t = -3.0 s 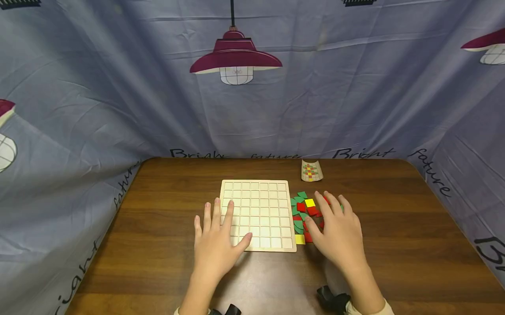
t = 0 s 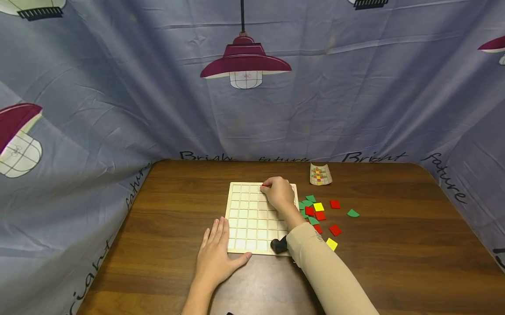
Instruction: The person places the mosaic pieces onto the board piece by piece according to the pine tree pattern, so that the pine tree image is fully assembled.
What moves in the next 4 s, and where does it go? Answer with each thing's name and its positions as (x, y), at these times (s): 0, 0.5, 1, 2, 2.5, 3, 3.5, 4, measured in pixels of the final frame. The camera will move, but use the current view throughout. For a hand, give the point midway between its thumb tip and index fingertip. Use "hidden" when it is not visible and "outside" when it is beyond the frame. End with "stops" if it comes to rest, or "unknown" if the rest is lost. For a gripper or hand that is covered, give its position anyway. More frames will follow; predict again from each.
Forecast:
right hand: (265, 188) (266, 191) (265, 192) (268, 195) (270, 195) (269, 195) (270, 195) (281, 196)

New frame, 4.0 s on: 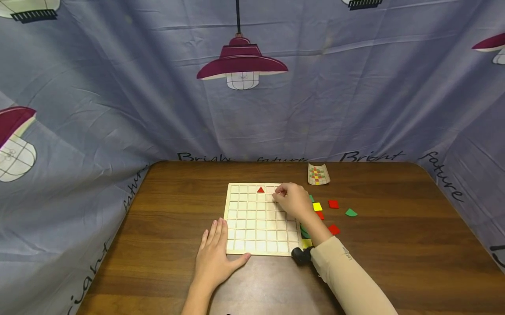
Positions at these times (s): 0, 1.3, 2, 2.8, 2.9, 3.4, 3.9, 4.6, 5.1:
green quarter-circle tile: (351, 213) (350, 213) (352, 216) (339, 209) (330, 209) (278, 201) (257, 197) stops
right hand: (279, 196) (356, 215) (357, 217) (340, 209) (333, 208) (279, 202) (258, 197) stops

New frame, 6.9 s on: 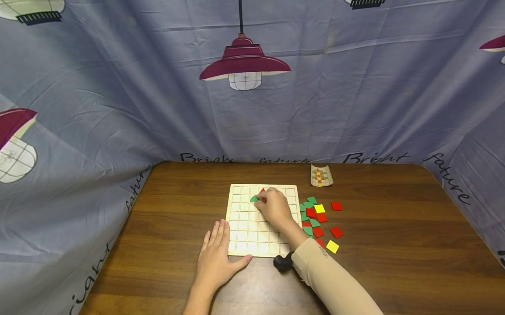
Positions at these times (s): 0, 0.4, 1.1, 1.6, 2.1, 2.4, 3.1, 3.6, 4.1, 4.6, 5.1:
red square tile: (336, 207) (336, 207) (336, 207) (337, 207) (325, 203) (298, 201) (264, 199) stops
right hand: (260, 202) (274, 199) (338, 205) (339, 209) (327, 204) (300, 204) (266, 202) (268, 201) (263, 199) stops

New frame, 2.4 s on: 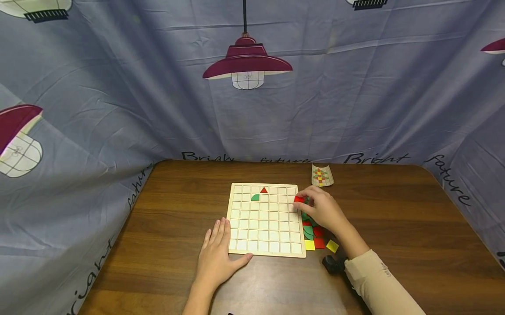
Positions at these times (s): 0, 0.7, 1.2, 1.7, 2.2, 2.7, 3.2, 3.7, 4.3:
red square tile: (299, 199) (265, 197) (267, 195) (264, 193) stops
right hand: (300, 203) (267, 201) (269, 200) (264, 198) (264, 201) (263, 200) (264, 199) (282, 188) (320, 188)

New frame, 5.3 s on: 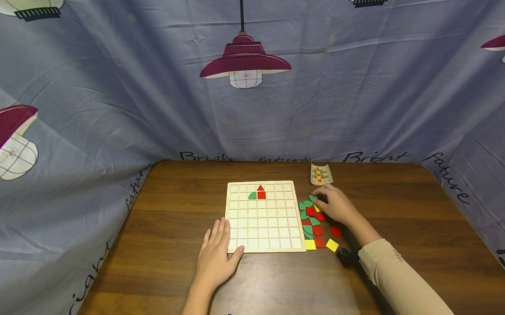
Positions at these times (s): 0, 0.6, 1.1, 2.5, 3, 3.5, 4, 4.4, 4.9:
green quarter-circle tile: (312, 198) (317, 196) (311, 194) (273, 194) stops
right hand: (317, 199) (317, 198) (309, 195) (272, 198) (273, 196) stops

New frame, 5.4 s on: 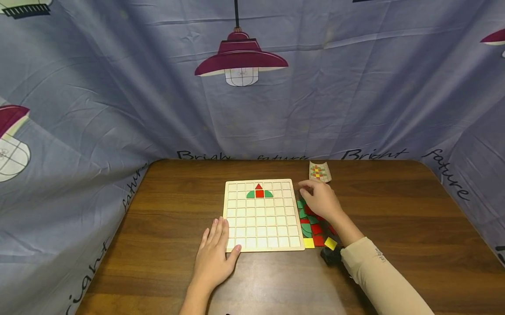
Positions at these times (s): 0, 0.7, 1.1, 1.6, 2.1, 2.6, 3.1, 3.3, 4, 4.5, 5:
green quarter-circle tile: (308, 201) (308, 201) (306, 201) (306, 197) (283, 200) (256, 202) (243, 203) stops
right hand: (304, 188) (311, 202) (311, 202) (309, 198) (286, 199) (259, 201) (246, 203) stops

